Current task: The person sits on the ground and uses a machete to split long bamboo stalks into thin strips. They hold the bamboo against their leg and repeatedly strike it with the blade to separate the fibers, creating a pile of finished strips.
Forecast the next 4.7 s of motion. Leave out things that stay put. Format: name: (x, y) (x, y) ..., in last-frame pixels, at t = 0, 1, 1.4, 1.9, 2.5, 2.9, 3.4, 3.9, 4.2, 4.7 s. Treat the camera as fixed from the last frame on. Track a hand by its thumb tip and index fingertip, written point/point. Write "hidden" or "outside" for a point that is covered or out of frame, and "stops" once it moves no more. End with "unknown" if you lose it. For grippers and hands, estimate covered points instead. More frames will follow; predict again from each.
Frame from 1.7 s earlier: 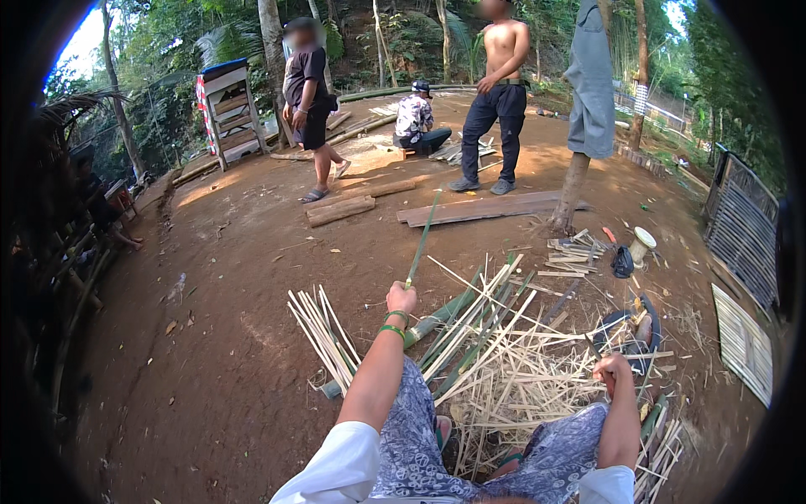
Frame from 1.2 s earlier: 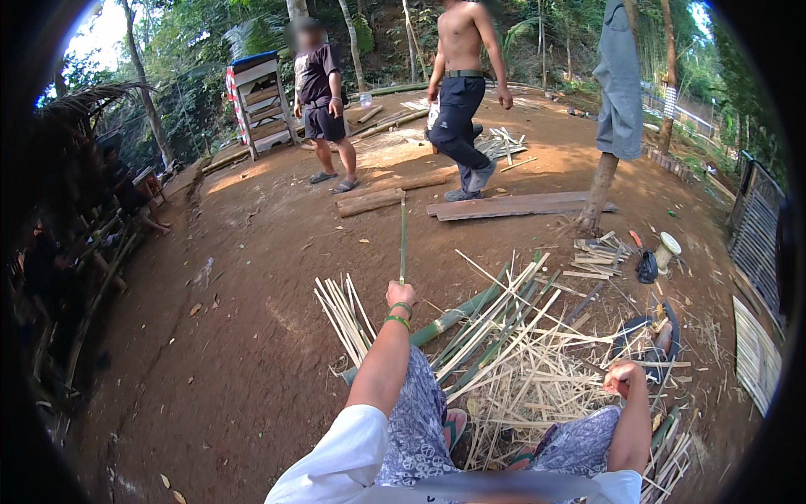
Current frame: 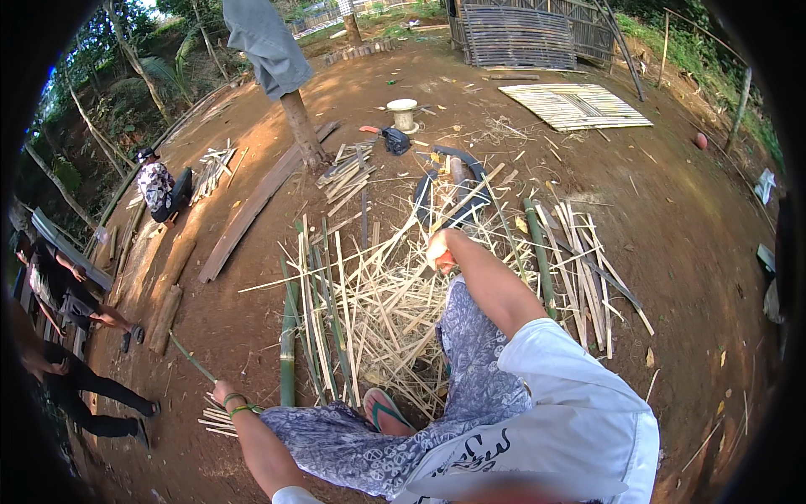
machete with a reddish wooden handle: (440, 251) (439, 250) (447, 248) (421, 259) (391, 270) (387, 272) (395, 269) (394, 271) (391, 276) (392, 278)
thin green bamboo strip: (198, 364) (204, 374) (268, 429) hidden hidden hidden hidden hidden hidden hidden
left hand: (219, 377)/(226, 380) (230, 390)/(228, 392) (303, 443)/(297, 446) (289, 424)/(272, 437) (119, 429)/(98, 421) (104, 429)/(86, 418) (109, 422)/(98, 418) (251, 378)/(230, 372) (330, 391)/(283, 388) (335, 398)/(291, 396)
right hand: (435, 268)/(442, 263) (439, 264)/(437, 258) (454, 255)/(447, 248) (436, 259)/(424, 250) (395, 274)/(385, 267) (392, 273)/(380, 265) (401, 271)/(391, 266) stops

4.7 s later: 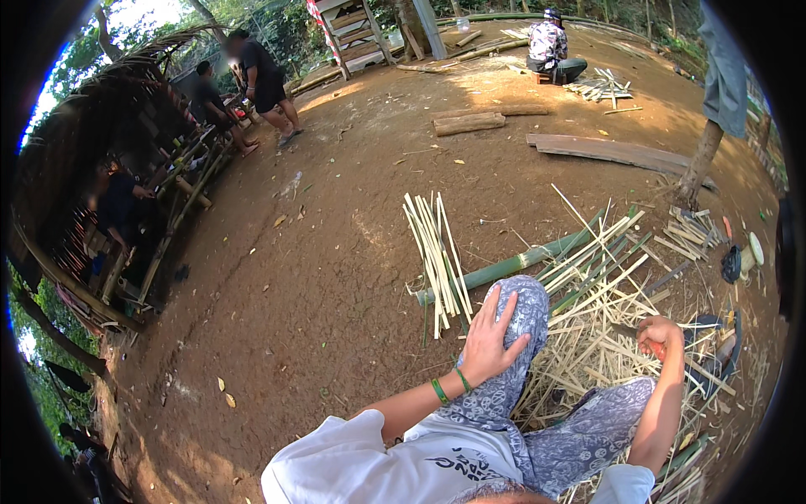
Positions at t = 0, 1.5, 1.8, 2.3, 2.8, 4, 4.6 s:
machete with a reddish wooden handle: (633, 334) (626, 347) (625, 344) (627, 343) (636, 337) (629, 366) (629, 366)
left hand: (525, 336)/(514, 293) (528, 336)/(516, 293) (526, 338)/(514, 295) (522, 336)/(509, 294) (521, 334)/(508, 291) (453, 291)/(415, 286) (455, 300)/(422, 289)
right hand: (640, 342)/(638, 331) (642, 338)/(642, 335) (643, 335)/(644, 329) (638, 331)/(642, 328) (659, 315)/(657, 318) (615, 405)/(618, 404) (607, 407)/(610, 408)

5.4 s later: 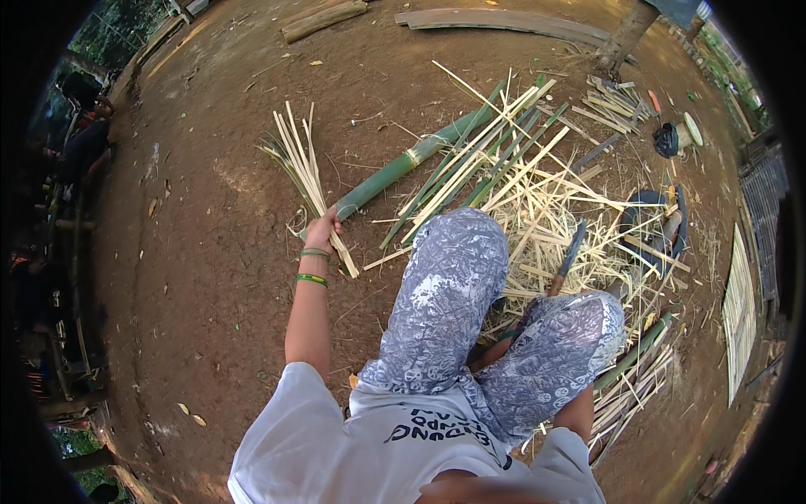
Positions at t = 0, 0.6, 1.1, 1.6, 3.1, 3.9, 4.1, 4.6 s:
bundle of pale bamboo strips: (309, 189) (343, 179) (339, 171) stops
yellowish-green bamboo strip: hidden (635, 336) (625, 341) (630, 339) (602, 242) (572, 240) stops
left hand: (336, 207)/(337, 213) (354, 224)/(326, 211) (439, 217)/(429, 190) (450, 215)/(441, 193) (566, 248)/(589, 216) (562, 287)/(573, 267) (556, 288)/(565, 268) (550, 291)/(560, 268)
right hand: (555, 309)/(563, 307) (538, 356)/(552, 356) (582, 361)/(596, 370) (586, 355)/(581, 355) (600, 265)/(606, 250) (595, 377)/(593, 350) (599, 381)/(581, 357) (603, 381)/(564, 352)

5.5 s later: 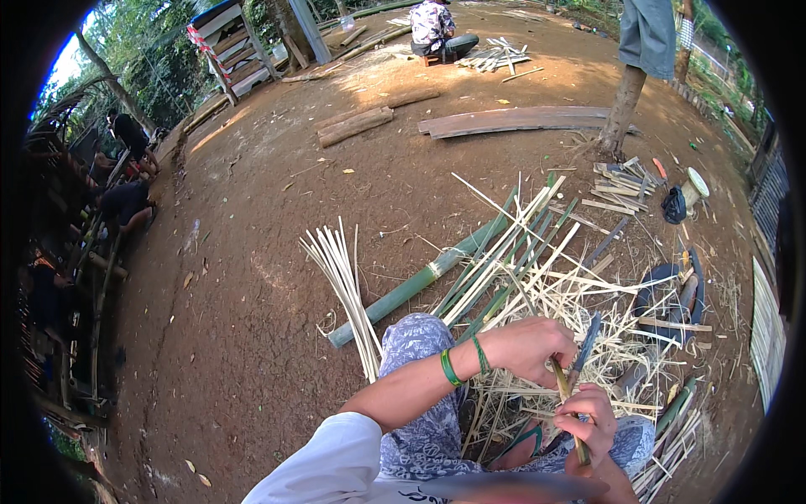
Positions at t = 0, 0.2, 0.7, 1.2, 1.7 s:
yellowish-green bamboo strip: (544, 343) (543, 343) (553, 349) (606, 322) hidden
left hand: (549, 386)/(555, 365) (550, 385)/(555, 364) (553, 377)/(559, 360) (582, 333)/(596, 306) (473, 375)/(482, 343)
right hand: (583, 479)/(555, 422) (584, 480)/(565, 414) (569, 469)/(565, 412) (569, 446)/(584, 404) (603, 431)/(626, 413)

